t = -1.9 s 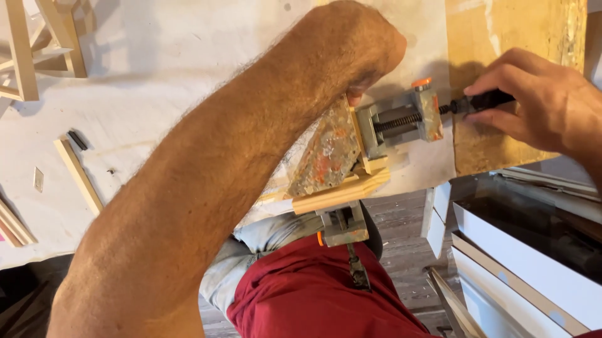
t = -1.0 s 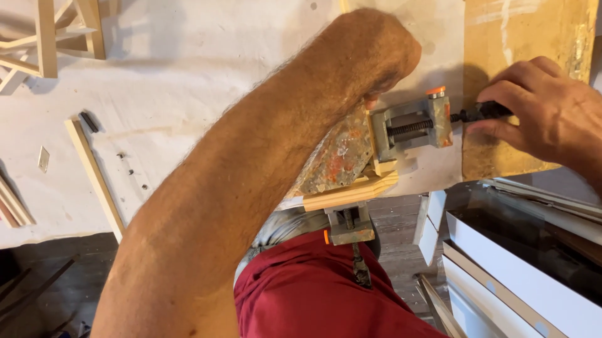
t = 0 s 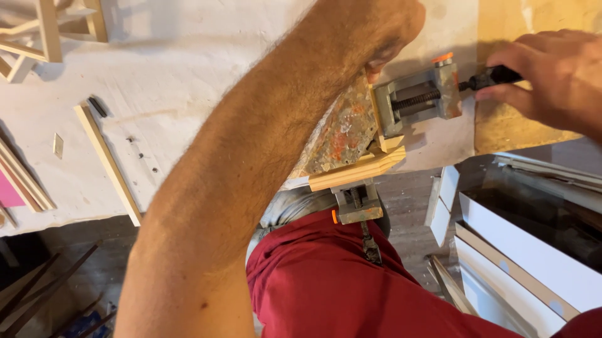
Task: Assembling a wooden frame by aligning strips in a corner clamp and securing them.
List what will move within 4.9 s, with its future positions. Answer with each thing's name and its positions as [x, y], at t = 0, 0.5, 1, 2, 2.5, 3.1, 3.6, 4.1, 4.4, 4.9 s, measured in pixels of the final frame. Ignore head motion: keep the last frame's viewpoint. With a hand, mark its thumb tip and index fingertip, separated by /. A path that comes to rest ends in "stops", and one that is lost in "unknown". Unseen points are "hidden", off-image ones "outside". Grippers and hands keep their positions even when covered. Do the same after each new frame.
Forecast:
metal corner clamp: [365, 136] [362, 146] [376, 182] [332, 127] [341, 119] [346, 122] [347, 124] [321, 124] [321, 124] [325, 129]
long thin wooden strip: [368, 83] [352, 74] [369, 112] [303, 55] [295, 52] stops
short thin wooden strip: [301, 181] [294, 177] [299, 207] [283, 167] [297, 168] [304, 177] [304, 178] [304, 174] [293, 173] [286, 159]
thick pine wood block: [357, 172] [355, 177] [357, 209] [330, 153] [325, 161] [325, 161] [325, 161] [323, 161] [310, 169] [312, 165]
left hand: [396, 22]/[395, 29] [360, 147]/[338, 72] [376, 211]/[368, 165] [292, 125]/[280, 88] [256, 187]/[261, 189] [264, 185]/[271, 188] [265, 187]/[274, 188] [263, 189]/[264, 187] stops
right hand: [470, 90]/[490, 61] [484, 108]/[524, 70] [494, 110]/[532, 113] [429, 79]/[433, 48] [378, 215]/[351, 219] [364, 218]/[375, 238] [366, 222]/[372, 235] [295, 177]/[338, 140] [310, 178]/[327, 157] [352, 214]/[379, 184]

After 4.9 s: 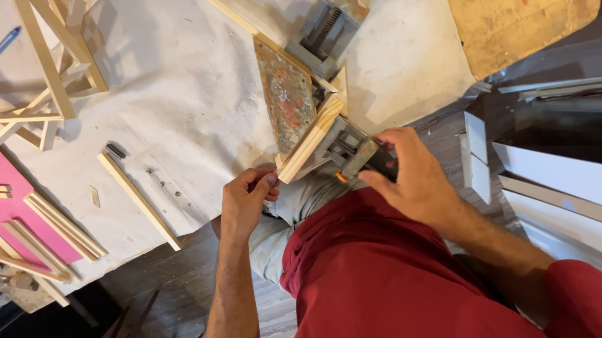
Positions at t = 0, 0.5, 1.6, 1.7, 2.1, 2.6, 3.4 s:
right hand: [362, 173]/[380, 135] [340, 178]/[345, 134] [355, 88]/[353, 68] [351, 100]/[342, 78] [357, 113]/[343, 92] [419, 172]/[416, 176] [381, 186]/[392, 199]

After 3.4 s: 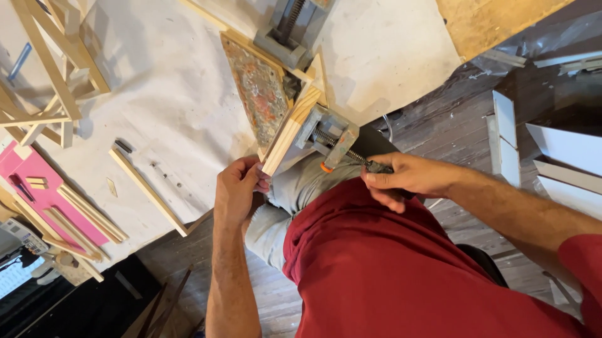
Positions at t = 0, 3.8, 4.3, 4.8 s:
metal corner clamp: [284, 90] [325, 76] [382, 64] [349, 125]
long thin wooden strip: [235, 33] [331, 20] [442, 2] [381, 78]
short thin wooden strip: [277, 138] [262, 96] [317, 56] [277, 129]
thick pine wood block: [292, 130] [279, 107] [329, 74] [291, 145]
left hand: [260, 166]/[264, 166] [303, 190]/[312, 182] [319, 201]/[323, 191] [293, 229]/[295, 207]

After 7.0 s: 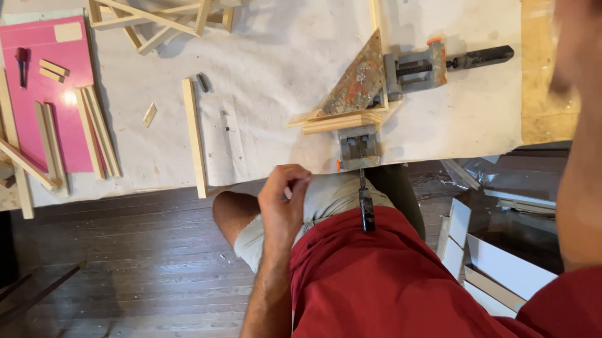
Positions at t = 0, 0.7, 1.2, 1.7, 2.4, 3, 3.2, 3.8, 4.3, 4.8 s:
wooden-handled hammer: hidden [428, 173] [439, 152] [580, 144] [543, 136] [533, 136] [531, 135] [538, 134] [569, 138] [546, 121]
left hand: [306, 175]/[303, 176] [403, 213]/[400, 218] [398, 184]/[395, 184] [378, 114]/[382, 116] [377, 109]/[381, 112] [373, 103]/[378, 109] [374, 102]/[377, 109] [376, 105]/[377, 110] stops

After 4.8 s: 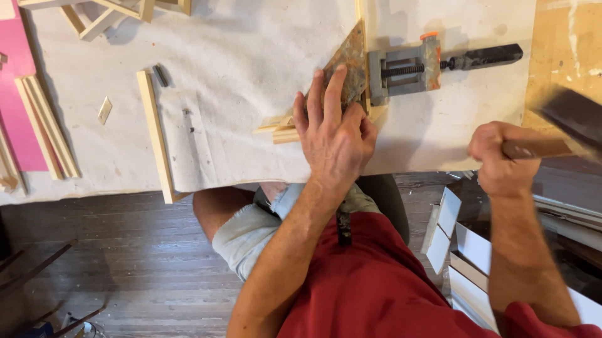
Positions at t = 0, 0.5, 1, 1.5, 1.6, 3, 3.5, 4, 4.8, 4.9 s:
metal corner clamp: [356, 88] [359, 87] [357, 94] [364, 91] [361, 92] [352, 102] [353, 104] [351, 108] [349, 113] [350, 115]
wooden-handled hammer: [546, 146] [427, 155] [423, 150] [483, 157] [464, 157] [424, 151] [413, 155] [415, 148] [583, 85] [583, 85]
long thin wooden strip: [363, 23] [363, 23] [363, 23] [363, 23] [363, 23] [363, 23] [363, 23] [363, 23] [340, 45] [325, 48]
short thin wooden strip: [277, 126] [277, 126] [277, 126] [277, 126] [277, 126] [277, 126] [277, 126] [277, 126] [327, 135] [330, 141]
thick pine wood block: [287, 136] [287, 136] [287, 136] [287, 136] [287, 136] [287, 136] [287, 136] [287, 136] [334, 142] [337, 148]
left hand: [356, 118]/[356, 124] [358, 119]/[358, 117] [359, 120]/[357, 113] [355, 122]/[353, 117] [360, 125]/[353, 100] [365, 92]/[343, 76] [365, 94]/[347, 78] unknown
right hand: [504, 134]/[505, 164] [446, 211]/[454, 175] [438, 210]/[441, 172] [459, 221]/[470, 196] [463, 221]/[476, 190] [453, 224]/[457, 189] [443, 225]/[438, 184] [441, 218]/[441, 182] [401, 195]/[389, 188] [392, 199]/[369, 203]

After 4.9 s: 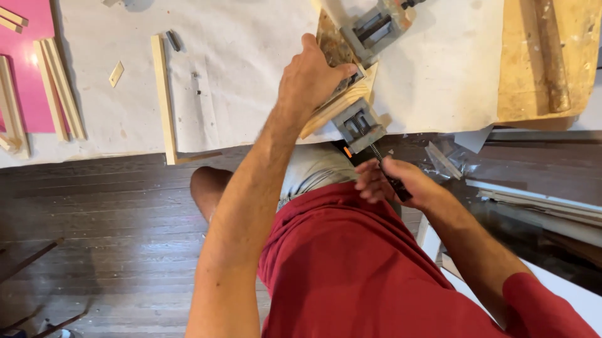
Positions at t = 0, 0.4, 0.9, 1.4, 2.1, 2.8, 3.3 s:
metal corner clamp: [348, 75] [346, 78] [357, 70] [385, 91] [375, 87] [365, 88] [365, 85]
long thin wooden strip: [326, 11] [331, 17] [363, 19] [431, 51] [425, 51] [418, 50] [416, 44]
short thin wooden strip: [329, 100] [328, 100] [319, 70] [308, 36] [298, 52] [313, 67] [310, 68]
thick pine wood block: [336, 107] [334, 107] [341, 96] [311, 51] [350, 110] [319, 83] [320, 86]
left hand: [354, 69]/[322, 54] [355, 72]/[318, 55] [365, 69]/[338, 34] [371, 92]/[394, 52] [354, 111]/[355, 64] [270, 178]/[265, 167] [238, 159]/[254, 161]
right hand: [386, 158]/[364, 168] [368, 166]/[377, 169] [394, 134]/[405, 129] [431, 160]/[434, 166] [448, 147]/[452, 138] [461, 145]/[452, 141] [424, 137]/[443, 130]

